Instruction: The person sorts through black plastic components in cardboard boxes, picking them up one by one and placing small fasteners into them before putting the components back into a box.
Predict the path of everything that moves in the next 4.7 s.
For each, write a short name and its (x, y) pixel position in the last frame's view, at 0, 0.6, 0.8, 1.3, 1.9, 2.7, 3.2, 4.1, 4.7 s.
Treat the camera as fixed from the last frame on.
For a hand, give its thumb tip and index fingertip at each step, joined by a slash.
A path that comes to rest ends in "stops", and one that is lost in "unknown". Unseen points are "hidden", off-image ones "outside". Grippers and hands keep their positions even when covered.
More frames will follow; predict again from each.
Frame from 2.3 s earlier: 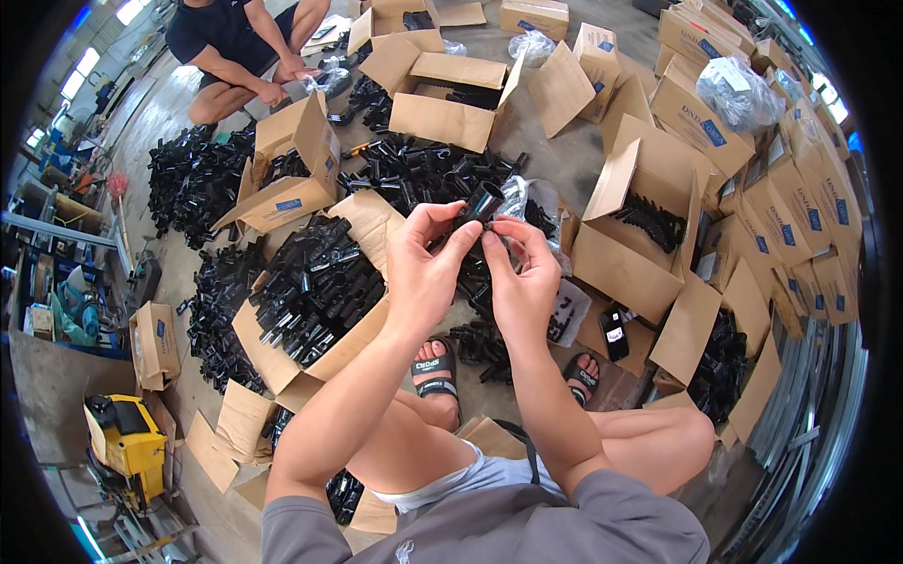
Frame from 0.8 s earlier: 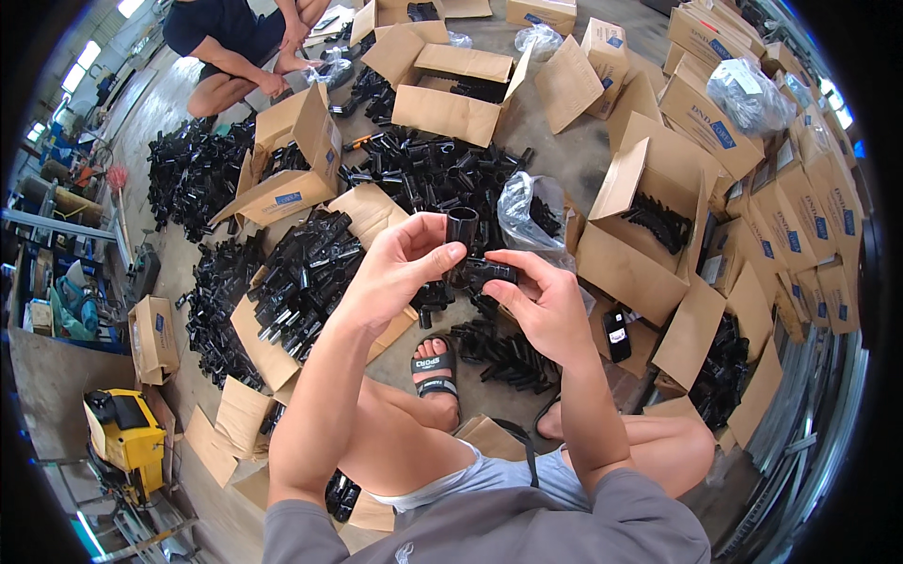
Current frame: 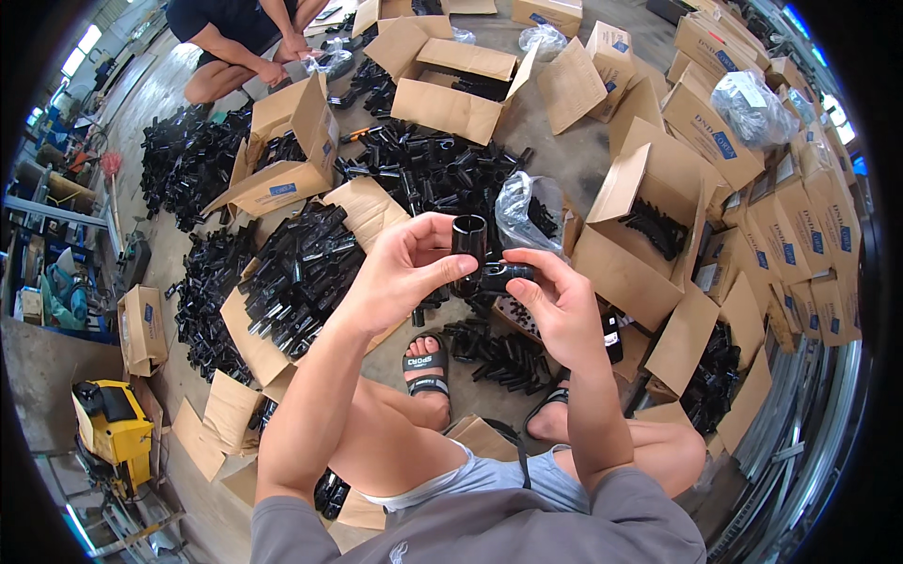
black pipe joint clamp: (481, 262) (462, 246) (464, 243) (453, 251) (452, 247) (414, 201) (436, 219) (481, 255) (479, 268)
left hand: (470, 264)/(475, 236) (450, 247)/(452, 217) (457, 262)/(459, 220) (449, 253)/(456, 194) (450, 245)/(452, 196) (381, 190)/(395, 178) (400, 199)/(411, 177) (489, 300)/(480, 213) (466, 254)/(472, 249)
right hand: (510, 283)/(509, 256) (569, 208)/(555, 214) (548, 203)/(549, 204) (536, 216)/(536, 221) (536, 219)/(537, 222) (487, 249)/(490, 235) (472, 243)/(471, 232) (526, 236)/(502, 245) (526, 228)/(509, 233)

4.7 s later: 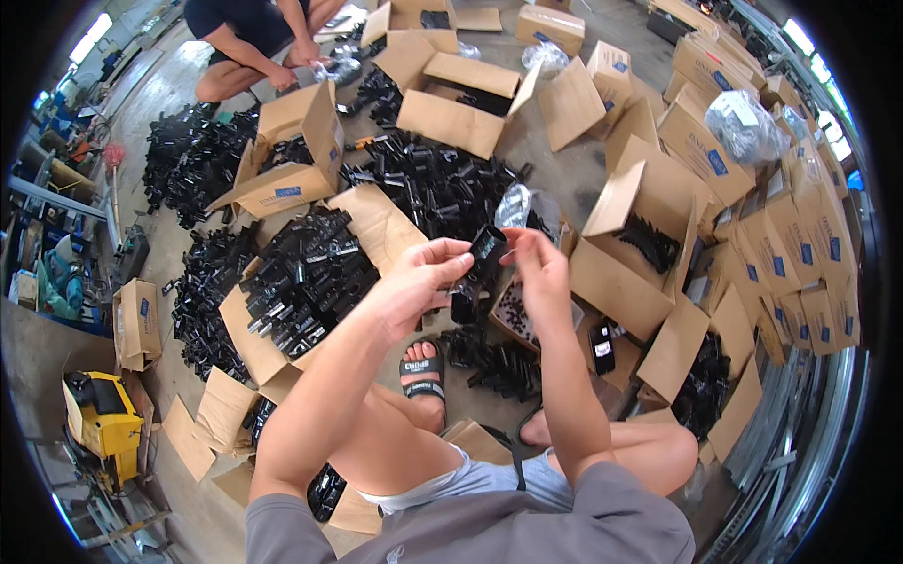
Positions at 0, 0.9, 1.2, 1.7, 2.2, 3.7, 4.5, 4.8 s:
black pipe joint clamp: (477, 269) (459, 256) (474, 257) (476, 255) (480, 259) (487, 241) (481, 235) (480, 231)
small black nut: hidden hidden hidden (508, 261) (488, 261) hidden hidden hidden
left hand: (466, 255)/(471, 251) (447, 238)/(453, 240) (466, 238)/(469, 241) (469, 238)/(472, 236) (473, 240)/(477, 238) (484, 248)/(484, 219) (474, 238)/(474, 214) (474, 236)/(473, 212)
right hand: (522, 232)/(505, 238) (536, 308)/(534, 303) (543, 307)/(543, 301) (519, 258)/(515, 253) (495, 264)/(498, 251) (500, 247)/(494, 241) (491, 245)/(483, 238) (490, 240)/(484, 239)

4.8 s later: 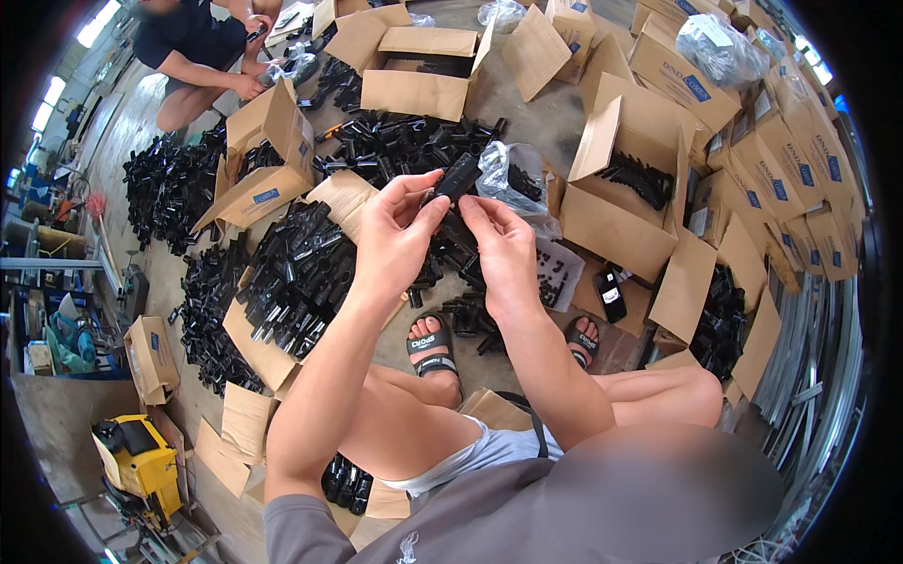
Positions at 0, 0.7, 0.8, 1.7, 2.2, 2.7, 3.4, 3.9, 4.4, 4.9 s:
black pipe joint clamp: (453, 193) (459, 198) (461, 200) (464, 216) (467, 220) (466, 218) (464, 202) (462, 202) (462, 198) (459, 194)
right hand: (465, 202)/(460, 201) (469, 207)/(465, 200) (473, 208)/(468, 201) (480, 228)/(477, 219) (475, 224)/(474, 213) (473, 220)/(473, 211) (475, 217)/(474, 208) (472, 215)/(469, 206) (478, 212)/(470, 206) (470, 211)/(466, 203)

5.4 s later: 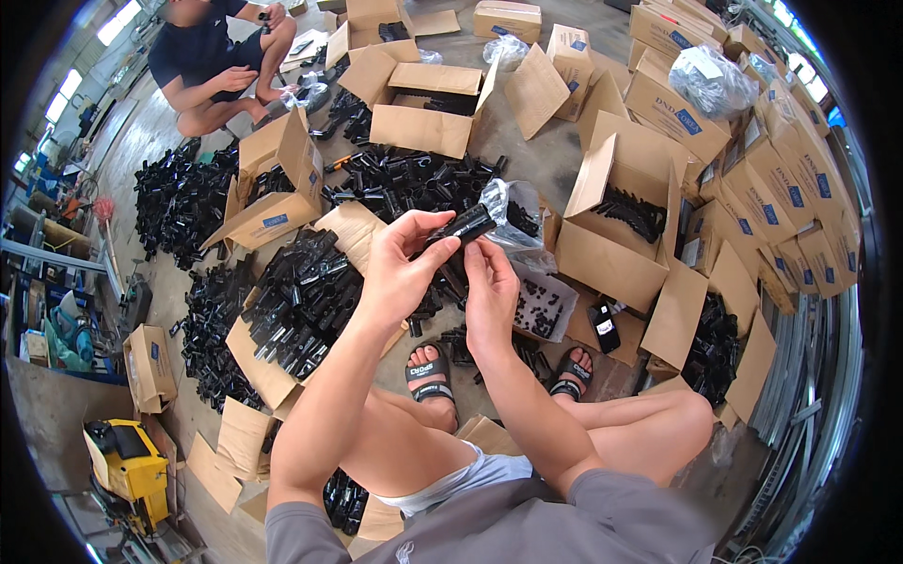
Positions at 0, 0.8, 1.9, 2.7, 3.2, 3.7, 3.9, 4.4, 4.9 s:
black pipe joint clamp: (460, 233) (404, 239) (401, 254) (587, 360) hidden hidden hidden hidden hidden
left hand: (456, 242)/(453, 219) (403, 255)/(394, 215) (394, 268)/(390, 248) (466, 305)/(475, 280) (454, 309)/(460, 284) (448, 294)/(451, 271) (447, 294)/(450, 270) (440, 354)/(448, 334) (437, 331)/(444, 329)
right hand: (471, 247)/(468, 239) (515, 297)/(508, 293) (522, 343)/(518, 344) (622, 317)/(608, 327) (675, 330)/(662, 325) (488, 359)/(497, 347) (475, 354)/(479, 344) (485, 360)/(488, 355) (510, 350)/(514, 344)

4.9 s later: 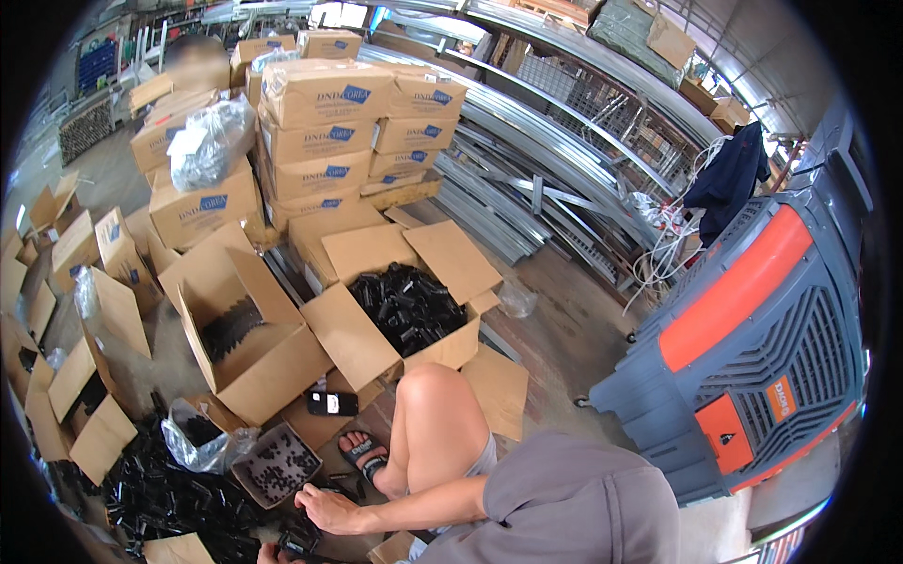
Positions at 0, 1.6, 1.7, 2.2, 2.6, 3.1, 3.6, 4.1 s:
black pipe joint clamp: (295, 539) (237, 514) (234, 514) (200, 509) (191, 522) (189, 536) (189, 546) (154, 560)
left hand: (278, 550)/(278, 543) (260, 536)/(233, 518) (257, 539)/(231, 517) (191, 523)/(178, 511) (184, 537)/(164, 514) (188, 550)/(160, 524) (184, 556)/(157, 534) outside/(135, 554)
right hand: (308, 509)/(304, 503) (226, 504)/(219, 493) (229, 509)/(209, 495) (198, 476)/(194, 471) (192, 484)/(186, 480) (186, 499)/(175, 488) (191, 509)/(179, 495) (190, 416)/(191, 414)

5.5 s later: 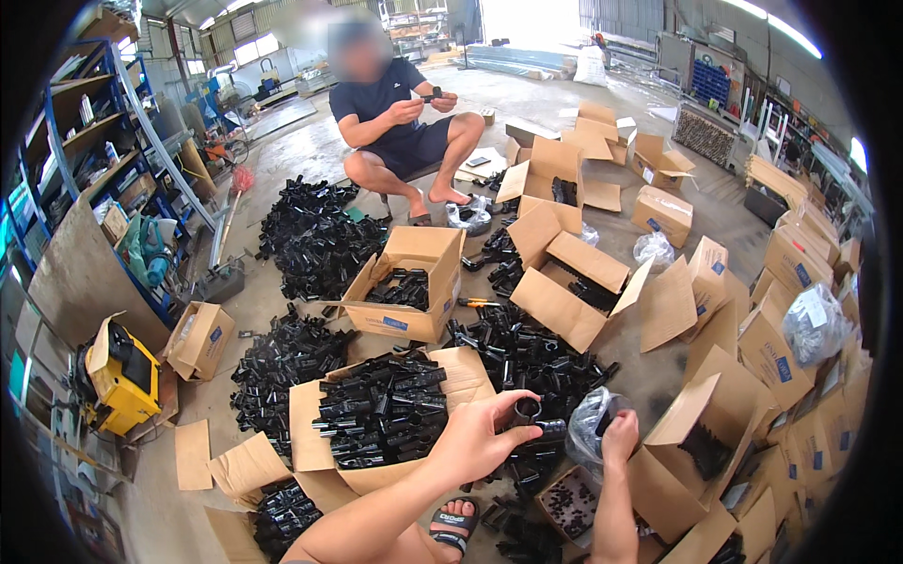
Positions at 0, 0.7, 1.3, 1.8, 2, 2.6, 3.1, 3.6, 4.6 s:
black pipe joint clamp: (536, 422) (526, 412) (545, 433) (558, 447) (566, 452) (577, 469) (580, 486) (581, 493) (578, 498)
small black bolt: hidden (554, 485) (562, 463) (570, 465) hidden hidden hidden hidden hidden
left hand: (535, 432)/(533, 402) (525, 403)/(527, 398) (518, 414)/(533, 412) (544, 435)/(550, 414) (556, 455)/(561, 418) (568, 480)/(578, 431) (572, 502)/(588, 450) (572, 506)/(593, 457) (557, 518)/(593, 486)
right hand: (622, 417)/(623, 412) (563, 487)/(562, 475) (564, 470)/(578, 458) (573, 467)/(587, 457) (581, 471)/(588, 459) (593, 488)/(599, 471) (586, 500)/(591, 487) (589, 506)/(594, 490) (597, 510)/(584, 496)

